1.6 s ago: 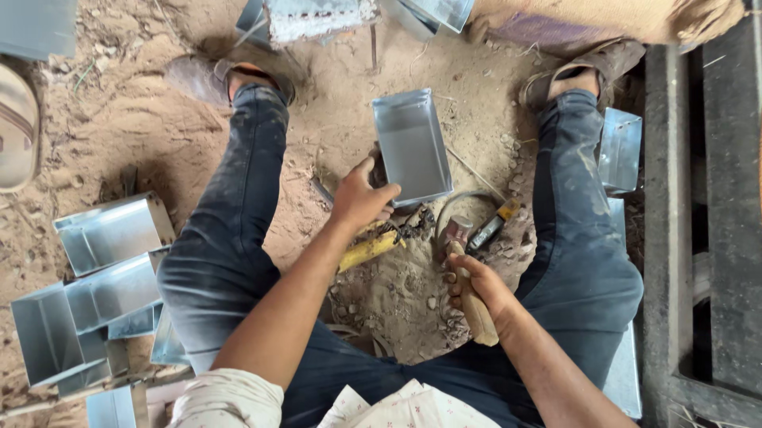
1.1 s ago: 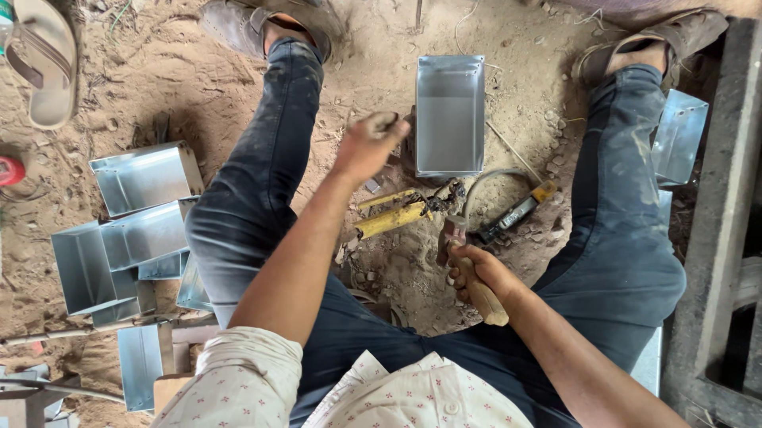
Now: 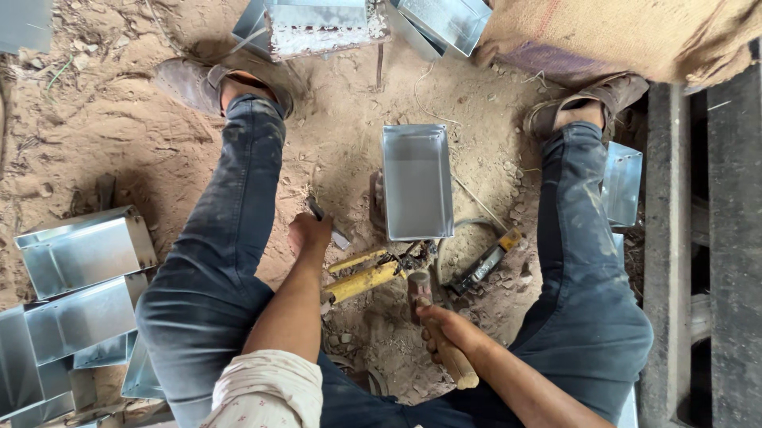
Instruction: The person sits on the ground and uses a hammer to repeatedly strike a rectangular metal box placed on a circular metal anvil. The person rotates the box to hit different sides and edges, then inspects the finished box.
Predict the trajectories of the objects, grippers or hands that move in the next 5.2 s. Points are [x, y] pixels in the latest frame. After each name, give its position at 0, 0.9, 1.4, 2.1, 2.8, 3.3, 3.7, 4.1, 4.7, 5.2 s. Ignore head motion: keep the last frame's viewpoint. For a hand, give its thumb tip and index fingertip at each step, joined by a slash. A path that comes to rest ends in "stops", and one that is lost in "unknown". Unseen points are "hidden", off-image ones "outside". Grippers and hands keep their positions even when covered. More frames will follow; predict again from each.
steel chisel: [327, 224] [354, 147] [413, 159] [415, 159] [422, 159] stops
left hand: [334, 217]/[321, 225] [357, 136]/[356, 125] [425, 173]/[414, 147] [425, 176]/[417, 152] [429, 177]/[417, 151] stops
right hand: [423, 312]/[425, 324] [414, 318]/[417, 328] [413, 320]/[419, 332] stops

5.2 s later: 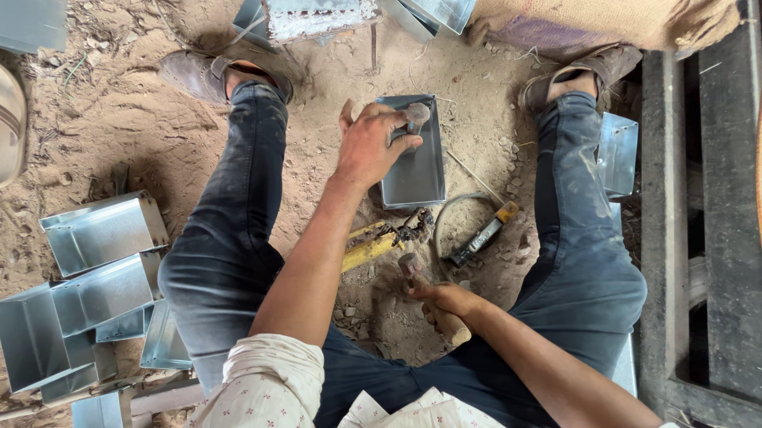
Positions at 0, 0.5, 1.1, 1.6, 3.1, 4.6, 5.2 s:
rectangular sheet-metal box: [411, 151] [411, 151] [411, 151] [411, 151] [372, 122] [384, 121] [421, 147]
wooden-handled hammer: [432, 298] [538, 281] [687, 187] hidden [493, 239] stops
steel chisel: [413, 122] [414, 120] [417, 119] [421, 122] hidden hidden [394, 148]
left hand: [421, 146]/[407, 123] [421, 143]/[409, 118] [424, 145]/[417, 126] [427, 146]/[420, 128] [384, 144]/[395, 152] [379, 144]/[377, 140] [404, 157]/[391, 166]
right hand: [414, 291]/[417, 301] [534, 288]/[516, 273] [616, 244]/[594, 256] [499, 157]/[508, 177] [468, 258]/[479, 263] stops

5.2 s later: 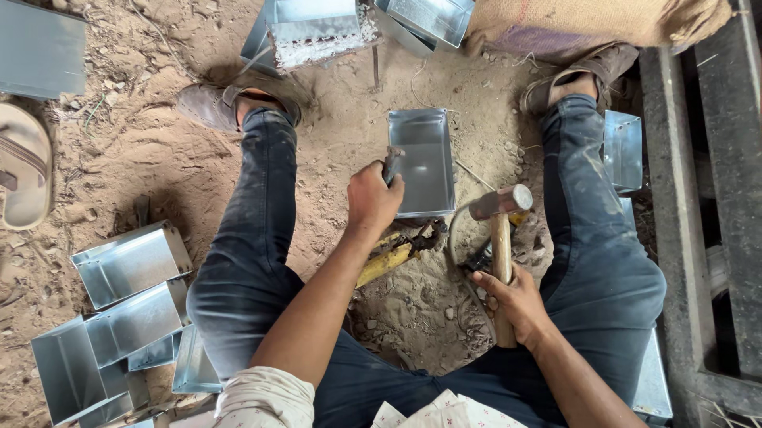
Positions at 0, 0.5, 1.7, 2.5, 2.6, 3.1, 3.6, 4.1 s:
wooden-handled hammer: [501, 252] [501, 254] [512, 256] [533, 231] [536, 227] [554, 204] [616, 218] hidden
steel chisel: [392, 166] [413, 130] [425, 141] [422, 140] [423, 138] [412, 134] [419, 137] [425, 136]
left hand: [402, 174]/[390, 184] [422, 132]/[418, 122] [436, 159]/[423, 131] [436, 158]/[423, 139] [436, 159]/[423, 140] [429, 154]/[425, 137] [432, 156]/[427, 139] [437, 159]/[429, 140]
right hand: [476, 275]/[486, 272] [474, 276]/[485, 273] [485, 282]/[496, 275] [533, 182]/[540, 188] [502, 172]/[507, 181] [543, 241]/[543, 258] [600, 256]/[592, 271] [604, 179]/[595, 194]

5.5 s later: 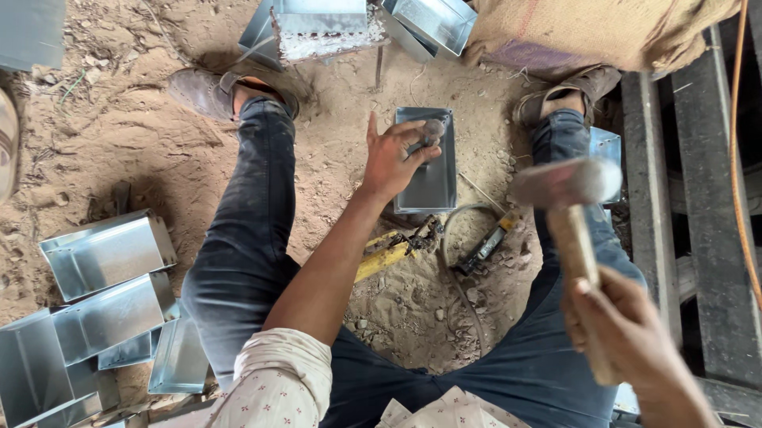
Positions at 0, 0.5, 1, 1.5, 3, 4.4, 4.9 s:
rectangular sheet-metal box: [425, 160] [425, 160] [425, 160] [425, 160] [425, 160] [450, 185] [380, 189]
wooden-handled hammer: [577, 252] [622, 92] [545, 215] [580, 194] [426, 336] stops
steel chisel: [429, 136] [429, 140] [414, 121] [424, 140] [351, 196] [351, 196] hidden
left hand: [442, 154]/[434, 141] [439, 162]/[429, 149] [433, 137]/[430, 129] [437, 160]/[426, 146] [417, 190]/[380, 168] [424, 225]/[416, 193] [316, 189]/[377, 168]
right hand: [579, 286]/[571, 305] [520, 179]/[527, 199] [551, 234]/[538, 259] [595, 225]/[569, 249] [458, 224]/[455, 226] [493, 229]/[438, 203] [439, 284]/[443, 187]

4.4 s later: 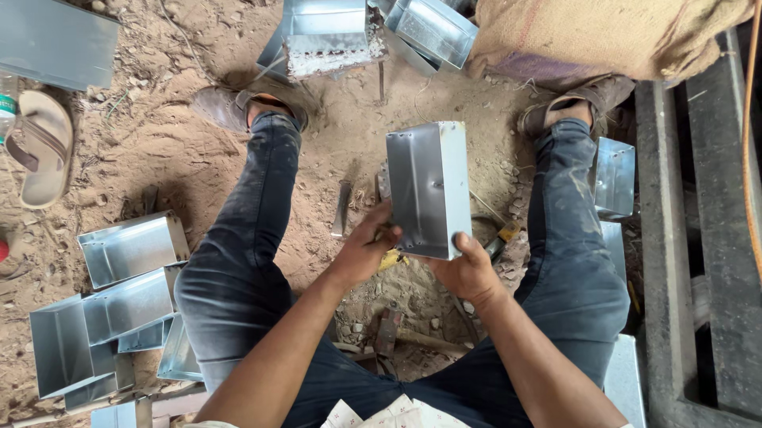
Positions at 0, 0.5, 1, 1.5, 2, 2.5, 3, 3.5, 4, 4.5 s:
rectangular sheet-metal box: [427, 189] [360, 192] [360, 196] [362, 196] [365, 196] [366, 198] stops
left hand: [401, 228]/[399, 196] [294, 193]/[358, 172] [301, 193]/[365, 175] [302, 194]/[366, 177] [305, 194]/[366, 177] [307, 194]/[366, 177] stops
right hand: [460, 235]/[416, 207] [401, 287]/[416, 191] [413, 285]/[424, 202] [416, 285]/[424, 204] stops

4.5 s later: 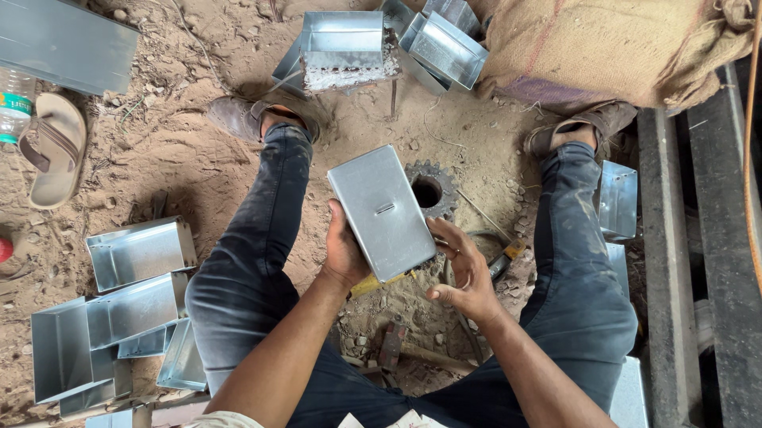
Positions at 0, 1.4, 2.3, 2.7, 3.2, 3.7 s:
rectangular sheet-metal box: [382, 213] [408, 222] [417, 221] [416, 222] [422, 218] [427, 189]
left hand: [327, 202]/[381, 190] [386, 228]/[411, 221] [386, 222]/[413, 216] [386, 223]/[413, 217] [385, 223]/[408, 220] [363, 203]/[383, 198]
right hand: [429, 294]/[439, 220] [411, 282]/[450, 216] [423, 272]/[463, 216] [423, 271]/[464, 216] [426, 270]/[470, 215] [420, 245]/[466, 187]

